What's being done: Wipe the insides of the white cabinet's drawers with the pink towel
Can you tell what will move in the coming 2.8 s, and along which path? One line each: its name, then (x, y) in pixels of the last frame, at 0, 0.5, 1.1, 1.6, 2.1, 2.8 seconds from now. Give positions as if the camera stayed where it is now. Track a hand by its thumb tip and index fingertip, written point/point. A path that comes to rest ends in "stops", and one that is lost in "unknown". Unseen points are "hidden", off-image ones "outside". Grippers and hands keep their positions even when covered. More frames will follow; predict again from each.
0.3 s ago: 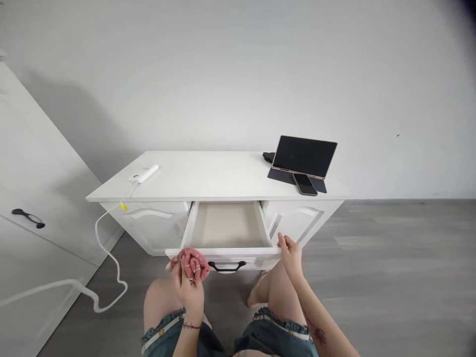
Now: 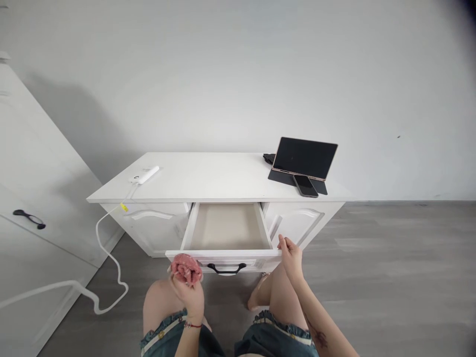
pink towel: (186, 269) (234, 268) (268, 270) (259, 273) (232, 273) (191, 272)
left hand: (194, 271)/(182, 266) (225, 272)/(229, 265) (263, 273)/(268, 269) (259, 281)/(264, 278) unknown

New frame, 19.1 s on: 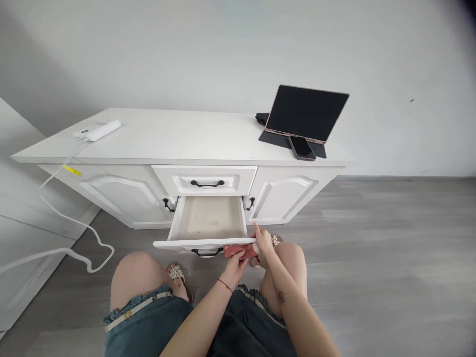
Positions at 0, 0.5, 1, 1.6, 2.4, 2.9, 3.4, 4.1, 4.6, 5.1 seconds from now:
pink towel: (238, 252) (212, 253) (178, 256) (159, 254) (183, 255) (189, 262) (194, 258) (200, 267) (204, 263) (197, 283)
white drawer with black handle: (209, 228) (208, 228) (207, 229) (205, 227) (206, 215) (207, 208) (205, 202) (203, 207) stops
left hand: (245, 250)/(241, 245) (217, 251)/(212, 247) (185, 252)/(178, 249) (167, 253)/(157, 246) (172, 251)/(176, 242) (186, 247)/(192, 246) (189, 250)/(194, 247) (195, 261)/(197, 247) (201, 267)/(200, 253) (195, 261)/(198, 247)

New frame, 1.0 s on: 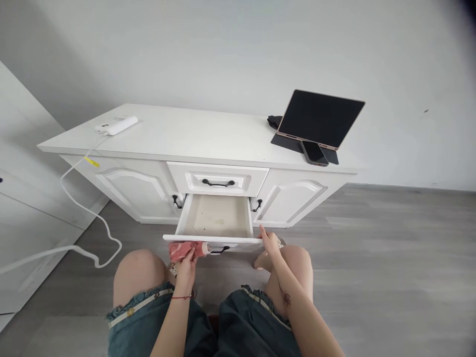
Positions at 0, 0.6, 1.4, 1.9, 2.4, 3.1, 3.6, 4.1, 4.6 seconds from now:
pink towel: (186, 251) (170, 248) (192, 250) (198, 258) (202, 254) (212, 262) (217, 259) (210, 277) (215, 281)
white drawer with black handle: (216, 226) (216, 224) (215, 213) (215, 206) (215, 200) (215, 205) stops
left hand: (193, 248)/(186, 244) (177, 247)/(168, 240) (182, 246)/(185, 237) (195, 243)/(201, 242) (198, 246)/(202, 244) (207, 256)/(209, 243) (216, 262)/(214, 249) (210, 256)/(211, 243) (204, 254)/(205, 235)
right hand: (260, 225)/(258, 240) (224, 261)/(219, 250) (219, 228)/(216, 230) (217, 212)/(218, 212) (217, 206)/(218, 205) (221, 261)/(222, 242) (231, 263)/(234, 244) (219, 270)/(220, 248) (221, 271)/(219, 253)

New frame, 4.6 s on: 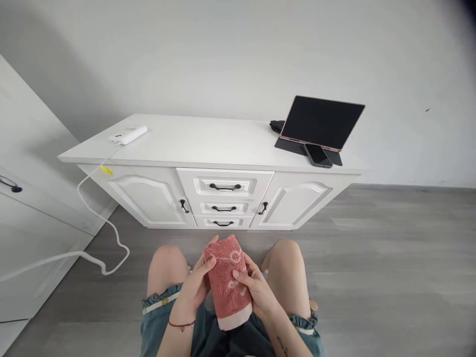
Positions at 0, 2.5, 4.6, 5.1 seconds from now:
pink towel: (228, 282) (260, 195) (206, 180) (214, 214)
white drawer with black handle: (225, 184) (222, 197) (220, 214) (221, 216)
left hand: (217, 256)/(216, 237) (220, 212)/(218, 215) (217, 239)/(217, 242) (217, 239)/(218, 240)
right hand: (234, 272)/(231, 255) (262, 195)/(261, 193) (214, 188)/(208, 183) (219, 224)/(208, 217)

